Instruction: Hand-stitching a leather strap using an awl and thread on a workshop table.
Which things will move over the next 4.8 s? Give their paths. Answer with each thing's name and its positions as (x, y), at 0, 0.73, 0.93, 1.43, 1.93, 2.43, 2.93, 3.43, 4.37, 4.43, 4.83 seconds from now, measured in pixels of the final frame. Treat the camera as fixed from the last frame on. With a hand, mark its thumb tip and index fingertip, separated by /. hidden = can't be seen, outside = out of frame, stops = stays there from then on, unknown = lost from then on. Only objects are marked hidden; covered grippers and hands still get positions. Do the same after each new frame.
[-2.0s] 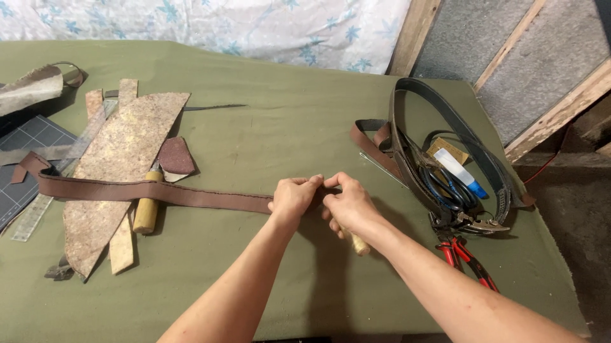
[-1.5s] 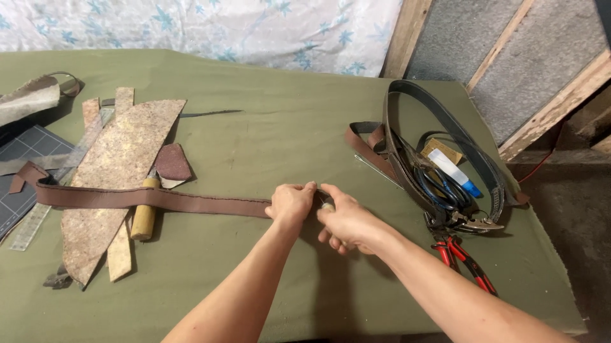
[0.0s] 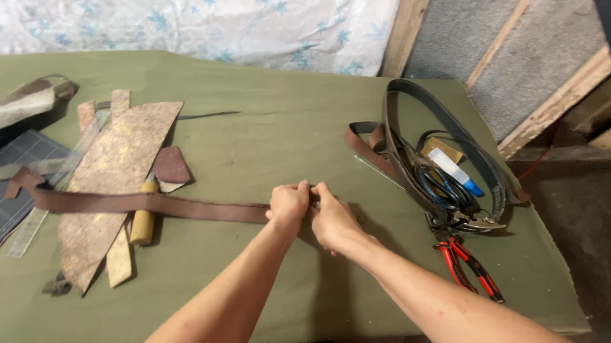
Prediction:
long brown leather strap: (174, 206) (172, 208) (180, 205) (189, 194) (188, 197) (189, 194) (189, 197) (190, 197) (191, 194) stops
awl with pale wooden handle: hidden (319, 191) (320, 192) hidden hidden hidden (325, 180) (336, 178) (325, 193) (327, 189) (328, 199)
left hand: (307, 183)/(308, 190) (302, 163)/(306, 171) (291, 144)/(307, 152) (304, 106)/(317, 117) (303, 158)/(318, 170) (301, 167)/(313, 179) (299, 136)/(314, 145) (305, 125)/(311, 142) (302, 158)/(317, 166) (299, 157)/(312, 165) (303, 161)/(318, 170)
right hand: (317, 210)/(314, 193) (314, 185)/(319, 200) (317, 164)/(308, 191) (324, 129)/(322, 166) (323, 176)/(315, 202) (313, 176)/(316, 205) (319, 159)/(312, 183) (325, 151)/(317, 176) (313, 165)/(320, 196) (312, 162)/(329, 192) (316, 170)/(313, 197)

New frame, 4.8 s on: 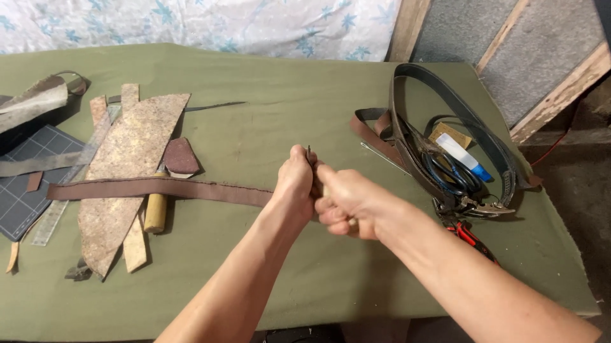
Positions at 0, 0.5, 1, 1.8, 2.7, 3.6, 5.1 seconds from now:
awl with pale wooden handle: (329, 193) (340, 176) (351, 175) (355, 190) (361, 200) (361, 191) (359, 200)
thin dark thread: hidden hidden hidden hidden hidden (311, 163) (287, 157)
left hand: (306, 156)/(322, 164) (306, 129)/(326, 143) (316, 151)/(315, 143) (309, 150)/(318, 151) (283, 140)/(284, 124) (319, 156)/(322, 145) (305, 139)/(307, 132)
right hand: (317, 164)/(315, 192) (325, 142)/(323, 166) (327, 158)/(356, 135) (327, 171)/(344, 125) (333, 186)/(313, 145) (333, 172)/(323, 133) (326, 185)/(315, 150)

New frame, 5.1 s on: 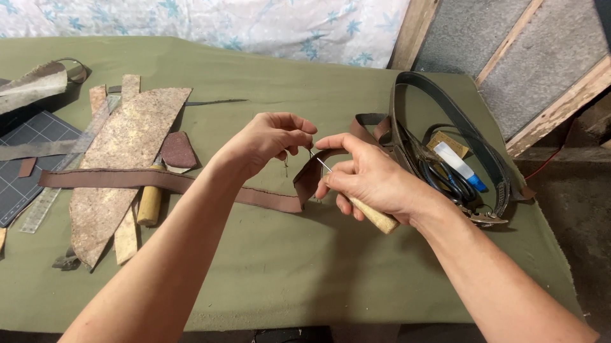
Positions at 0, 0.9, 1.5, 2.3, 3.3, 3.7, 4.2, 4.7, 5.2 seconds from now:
thin dark thread: (289, 155) (298, 152) (294, 148) (297, 148) (301, 143) (302, 148) (304, 153) (321, 141) (320, 135)
left hand: (308, 138)/(310, 131) (306, 141)/(307, 133) (304, 134)/(304, 125) (309, 133)/(308, 125) (297, 144)/(299, 133) (296, 147)/(310, 144) (285, 171)/(288, 172) (325, 153)/(322, 138) (327, 151)/(320, 138)
right hand: (327, 184)/(317, 149) (330, 176)/(320, 147) (329, 176)/(319, 147) (329, 177)/(318, 149) (331, 174)/(322, 145) (334, 172)/(335, 123) (333, 166)/(320, 139) (337, 165)/(336, 127) (335, 164)/(339, 124)

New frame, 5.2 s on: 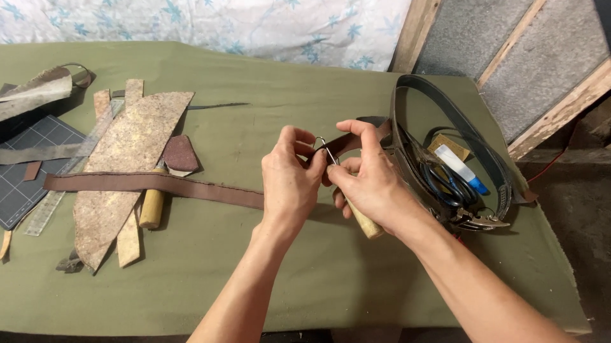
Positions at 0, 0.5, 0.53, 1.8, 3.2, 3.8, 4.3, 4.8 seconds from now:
awl with pale wooden handle: (354, 205) (352, 204) (350, 203) (340, 205) (354, 191) (356, 200) (366, 214) (353, 226)
left hand: (324, 156)/(317, 143) (326, 162)/(322, 141) (325, 161)/(320, 141) (316, 158)/(317, 143) (314, 155)/(320, 148) (315, 165)/(322, 171) (311, 177)/(313, 179) (314, 182)/(317, 188)
right hand: (332, 170)/(336, 130) (331, 179)/(339, 135) (332, 181)/(340, 135) (325, 176)/(322, 156) (336, 168)/(321, 148) (338, 178)/(322, 167) (345, 189)/(321, 178) (329, 198)/(324, 185)

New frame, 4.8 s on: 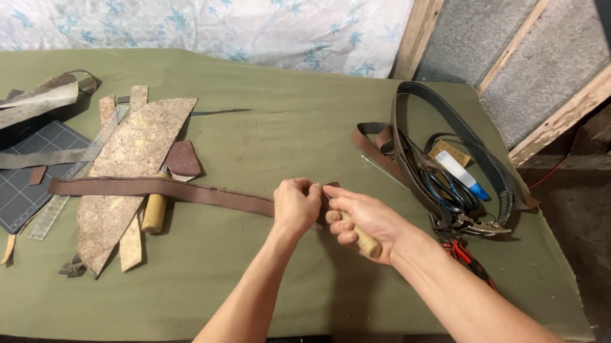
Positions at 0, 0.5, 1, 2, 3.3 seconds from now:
awl with pale wooden handle: (355, 232) (354, 232) (346, 241) (349, 240) (355, 228)
right hand: (331, 204)/(326, 190) (333, 205)/(327, 196) (327, 215)/(327, 197) (332, 215)/(332, 203) (342, 200)/(340, 191)

